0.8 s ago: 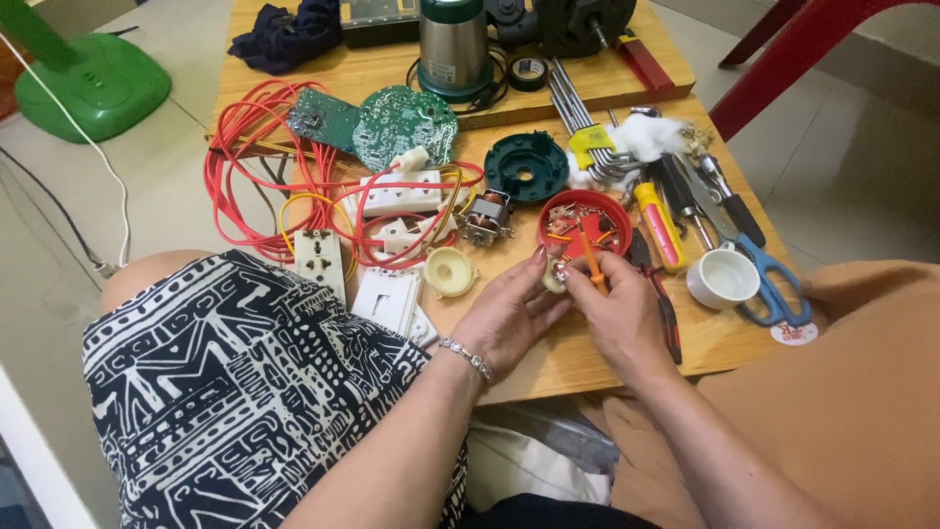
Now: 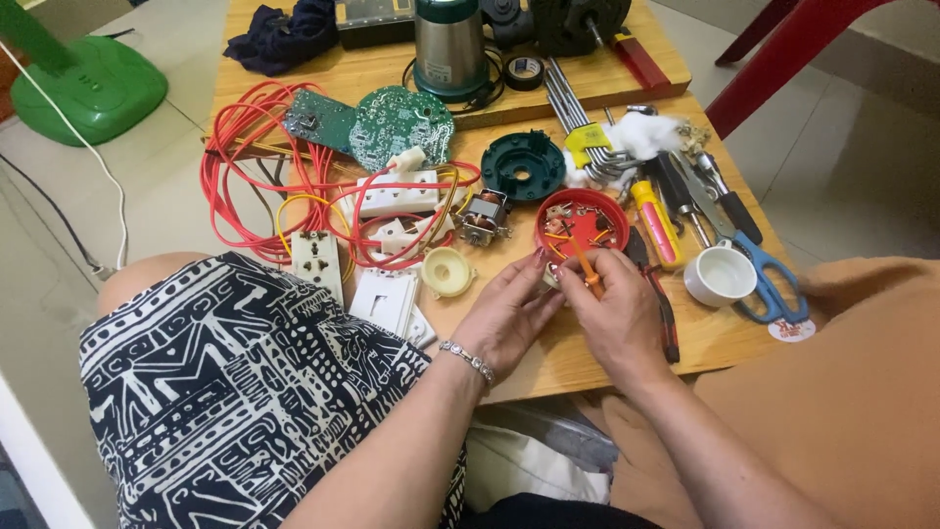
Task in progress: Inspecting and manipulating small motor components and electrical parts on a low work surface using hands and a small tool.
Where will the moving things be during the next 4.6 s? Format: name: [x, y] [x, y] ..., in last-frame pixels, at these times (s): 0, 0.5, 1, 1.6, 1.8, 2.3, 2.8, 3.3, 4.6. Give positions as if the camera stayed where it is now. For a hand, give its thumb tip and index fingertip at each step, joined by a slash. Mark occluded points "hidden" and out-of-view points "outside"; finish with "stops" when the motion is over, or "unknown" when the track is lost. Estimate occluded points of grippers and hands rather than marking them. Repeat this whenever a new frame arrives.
small orange screwdriver: [589, 270] [606, 265] [611, 264] [605, 270] [601, 270] [608, 274] [595, 286] [595, 285] [607, 278]
cream plastic disc with holes: [552, 273] [550, 270] [545, 261] [549, 265] [543, 270] [496, 255] [540, 261] [553, 262] [500, 267]
left hand: [541, 250]/[546, 253] [532, 245]/[542, 250] [527, 247]/[535, 237] [558, 280]/[536, 239] [565, 299]/[532, 245] [517, 277]/[485, 237] [554, 285]/[533, 238] [562, 284]/[550, 244] [532, 273]/[500, 239]
right hand: [559, 276]/[564, 272] [584, 269]/[576, 264] [588, 268]/[578, 255] [571, 276]/[572, 286] [569, 276]/[569, 287] [583, 275]/[581, 292] [566, 267]/[567, 273] [567, 268]/[570, 280] [582, 272]/[580, 269]

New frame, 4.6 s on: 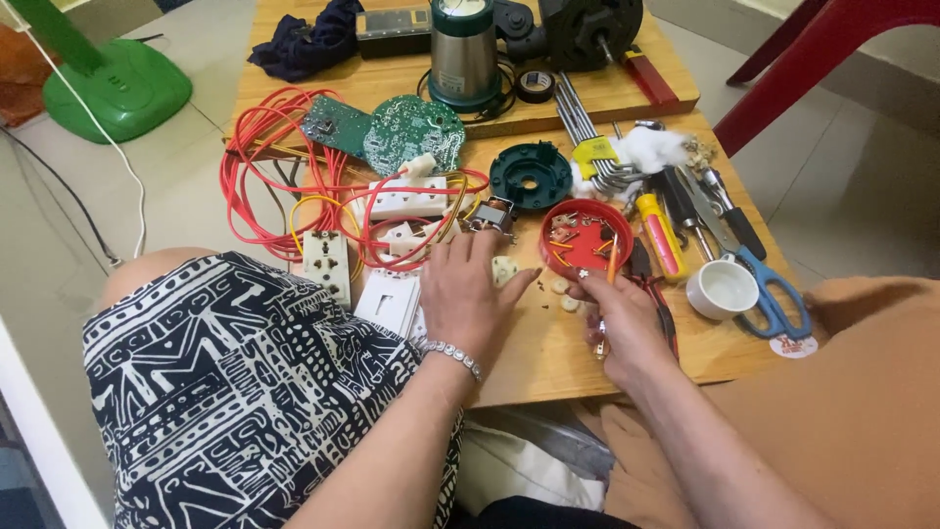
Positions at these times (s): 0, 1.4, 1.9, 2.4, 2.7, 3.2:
small orange screwdriver: [608, 285] [641, 268] [628, 280] stops
left hand: [533, 278]/[502, 243] [566, 321]/[564, 289] [566, 318]/[564, 287] [565, 309]/[565, 283] [567, 304]/[567, 278] [564, 289]/[564, 284]
right hand: [583, 278]/[582, 276] [637, 294]/[659, 248] [625, 292]/[638, 252] [627, 287]/[640, 253] stops

